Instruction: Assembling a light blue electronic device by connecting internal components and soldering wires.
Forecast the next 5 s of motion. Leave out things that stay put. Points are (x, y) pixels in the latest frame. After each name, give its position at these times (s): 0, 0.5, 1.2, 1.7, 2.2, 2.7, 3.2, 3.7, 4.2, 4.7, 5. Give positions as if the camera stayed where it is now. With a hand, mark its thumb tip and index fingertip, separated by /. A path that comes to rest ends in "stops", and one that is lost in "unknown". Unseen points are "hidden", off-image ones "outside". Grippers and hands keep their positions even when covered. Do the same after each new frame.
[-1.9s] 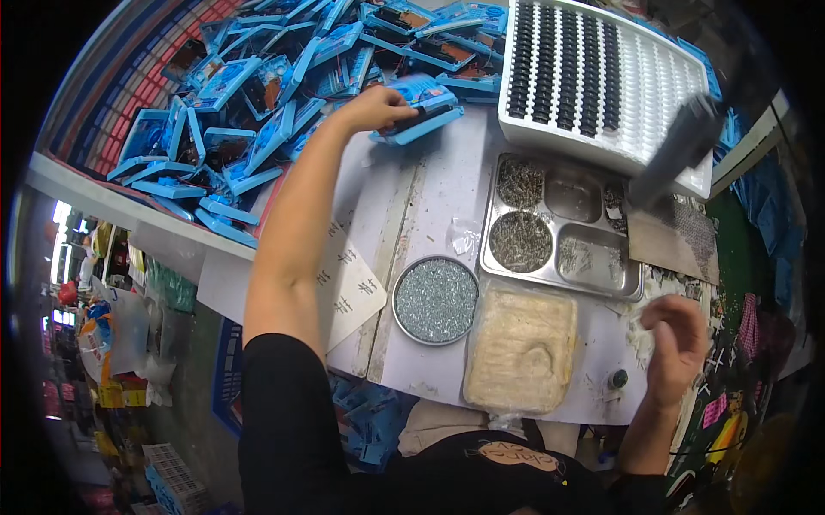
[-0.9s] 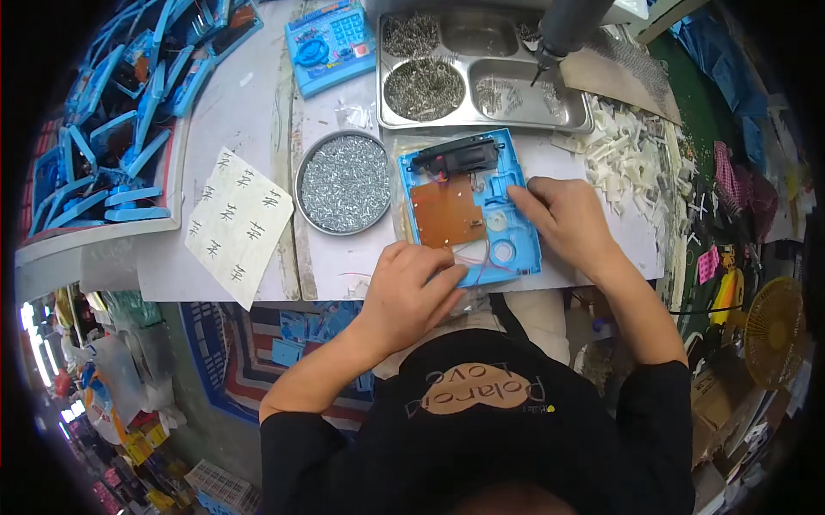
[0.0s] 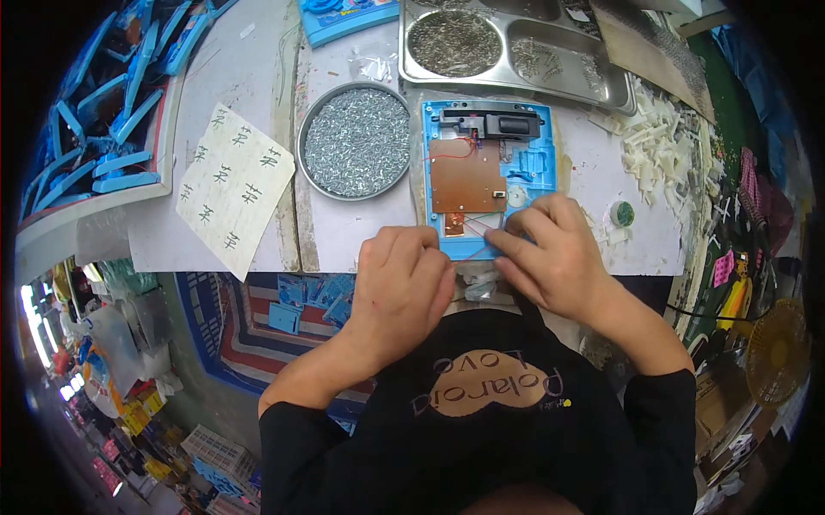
white plastic latch: hidden hidden hidden hidden hidden hidden hidden (628, 179) (644, 133) (659, 159) (651, 148)
left hand: (444, 273)/(443, 263) (444, 306)/(444, 295) (437, 273)/(439, 257) (435, 271)/(437, 256) (435, 268)/(439, 248) (435, 266)/(439, 247) (429, 274)/(434, 252) (538, 75)/(521, 64) (531, 61)/(518, 50) (550, 53)/(550, 38) (571, 58)/(571, 47)
right hand: (503, 266)/(496, 233) (451, 268)/(452, 246) outside unknown

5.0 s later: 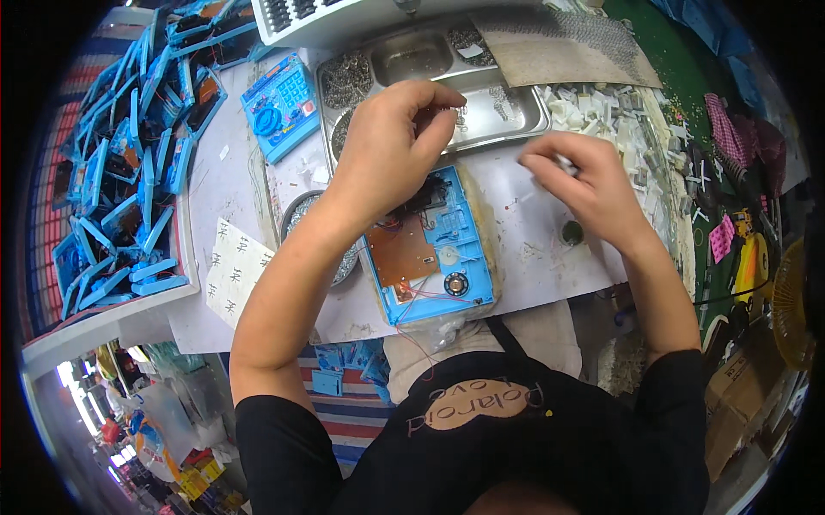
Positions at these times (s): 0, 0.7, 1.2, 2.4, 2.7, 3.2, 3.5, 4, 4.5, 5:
white plastic latch: (562, 164) (528, 146) (503, 134) hidden hidden (506, 278) (478, 313) (553, 269) (528, 249) (529, 240)
small metal spring: hidden hidden (477, 115) hidden hidden (460, 289) (465, 313) (550, 270) (507, 251) (507, 240)
left hand: (448, 117)/(450, 104) (464, 84)/(436, 141) (463, 112)/(460, 110) (444, 92)/(432, 113) (426, 85)/(403, 128) (444, 292)/(459, 281) (450, 318)/(465, 308) (455, 256)/(463, 236) (459, 253)/(454, 241) (470, 246)/(464, 241)
right hand: (534, 168)/(521, 147) (482, 120)/(478, 110) (478, 129)/(469, 121) (466, 121)/(461, 107) (476, 114)/(463, 96) (473, 286)/(471, 266) (474, 310)/(467, 295) (580, 283)/(543, 259) (541, 262)/(534, 231) (545, 254)/(542, 224)

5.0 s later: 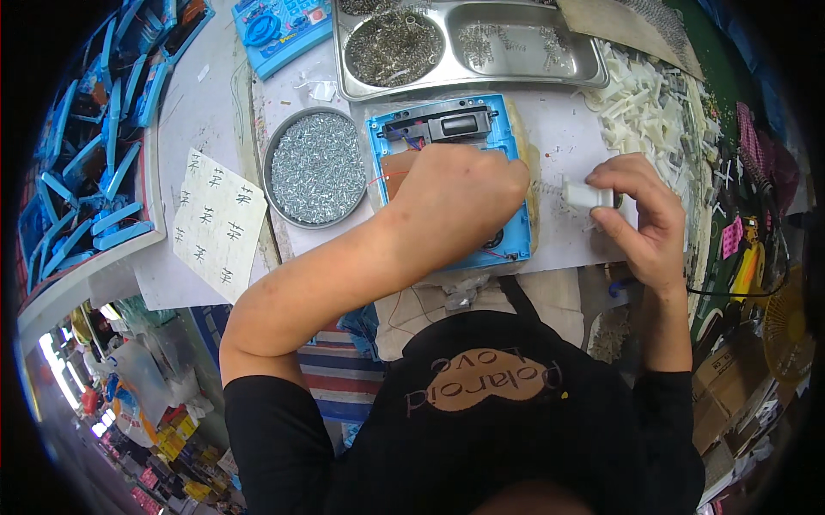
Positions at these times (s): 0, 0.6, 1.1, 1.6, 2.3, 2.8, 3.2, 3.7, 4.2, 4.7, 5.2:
white plastic latch: (588, 196) (496, 197) (481, 199) (500, 198) stops
small metal spring: (552, 191) (471, 198) hidden hidden hidden hidden hidden hidden hidden hidden hidden
small silver motor: hidden hidden hidden (678, 158) (660, 169) (674, 194) (681, 187) (612, 197) (570, 229) (548, 230) (549, 263)
left hand: (502, 191)/(497, 185) (462, 177)/(456, 173) (444, 184)/(441, 180) (472, 213)/(480, 193) (667, 166)/(647, 176) (625, 10)/outside (643, 8)/outside (549, 249)/(557, 237) (529, 259)/(527, 228) (524, 257)/(518, 224) (520, 258)/(522, 242)
right hand: (592, 215)/(595, 181) (527, 213)/(505, 183) (496, 216)/(493, 192) (675, 169)/(684, 152) (654, 183)/(661, 179) (676, 214)/(680, 212) (666, 203)/(683, 165) (617, 210)/(606, 180) (572, 254)/(558, 198) (546, 258)/(533, 208) (558, 273)/(554, 240)

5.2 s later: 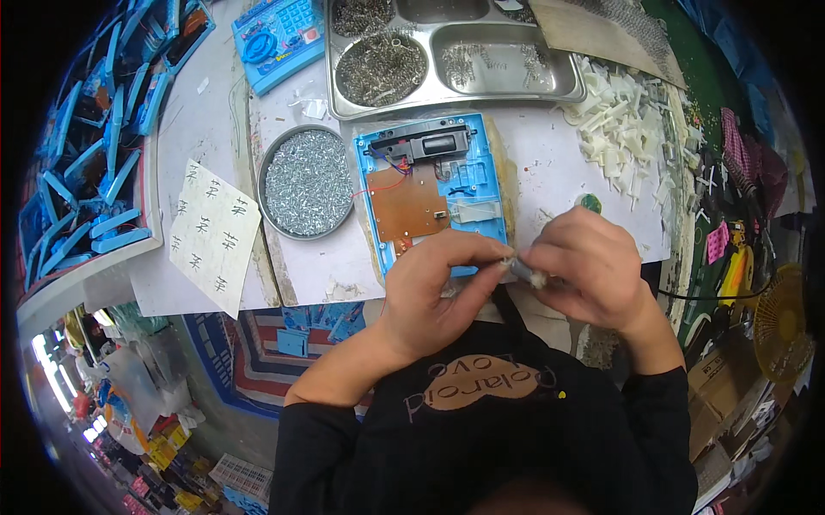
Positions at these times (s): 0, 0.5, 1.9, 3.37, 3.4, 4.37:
small silver motor: (523, 270) (520, 275) (482, 174) hidden hidden (473, 175)
left hand: (497, 267)/(497, 251) (490, 274)/(489, 263) (405, 202)/(378, 169) (398, 179)/(394, 175) (398, 179)/(394, 175) (421, 175)/(421, 172)
right hand: (534, 280)/(526, 248) (530, 286)/(518, 265) (491, 182)/(488, 162) (439, 171)/(436, 160) (446, 172)/(444, 161) (490, 163)/(495, 152)

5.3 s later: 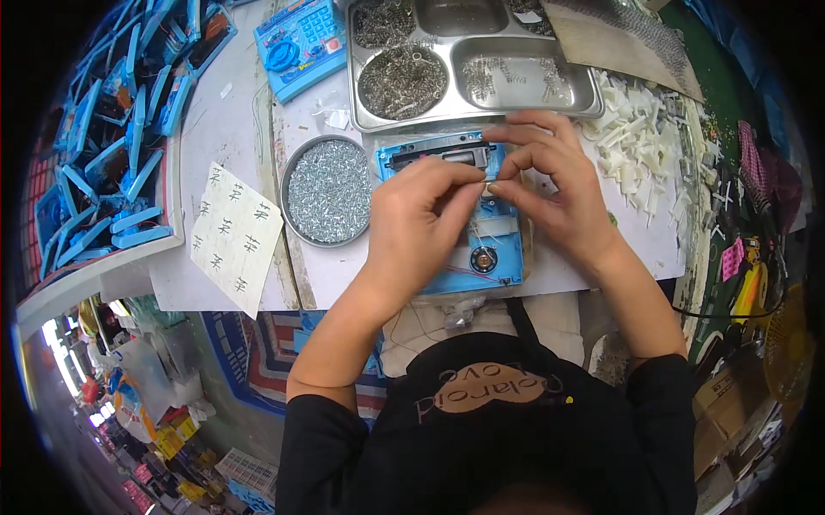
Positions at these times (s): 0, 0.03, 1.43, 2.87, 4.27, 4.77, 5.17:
black soldering iron: hidden hidden (669, 286) (568, 268) (580, 268) (588, 262) (582, 254)
left hand: (469, 187)/(474, 181) (466, 186)/(472, 182) (481, 206)/(483, 194) unknown
right hand: (499, 190)/(508, 174) (498, 192)/(507, 176) (671, 301)/(676, 270) (563, 278)/(570, 261) (575, 280)/(583, 264) (582, 273)/(594, 256) (575, 266)/(586, 248)

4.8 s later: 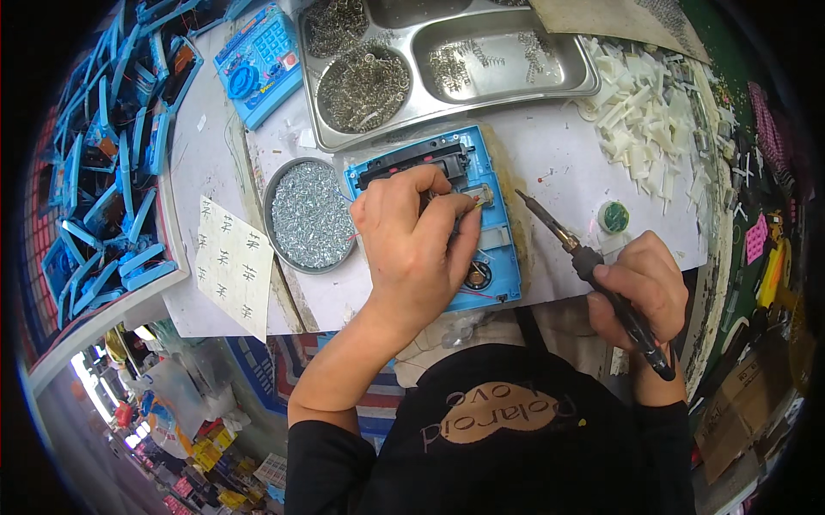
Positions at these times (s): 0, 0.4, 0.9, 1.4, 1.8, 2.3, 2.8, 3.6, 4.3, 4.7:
black soldering iron: (594, 272) (586, 263) (569, 260) (575, 265) (578, 263) (590, 261) (602, 242) (449, 140) (569, 215) (527, 255)
left hand: (467, 215)/(465, 203) (462, 205)/(464, 194) (459, 208)/(469, 194) (459, 207)/(466, 203) (458, 205)/(468, 198) (460, 205)/(470, 192) (379, 237)/(378, 218) (435, 203)/(430, 195) (431, 204)/(421, 205) (424, 200)/(414, 204)
right hand: (588, 282)/(599, 268) (579, 275)/(589, 260) (565, 273)/(570, 254) (566, 279)/(567, 268) (573, 272)/(578, 262) (582, 271)/(590, 257) (596, 257)/(608, 236) (449, 191)/(412, 120) (551, 230)/(561, 191) (525, 261)/(515, 248)

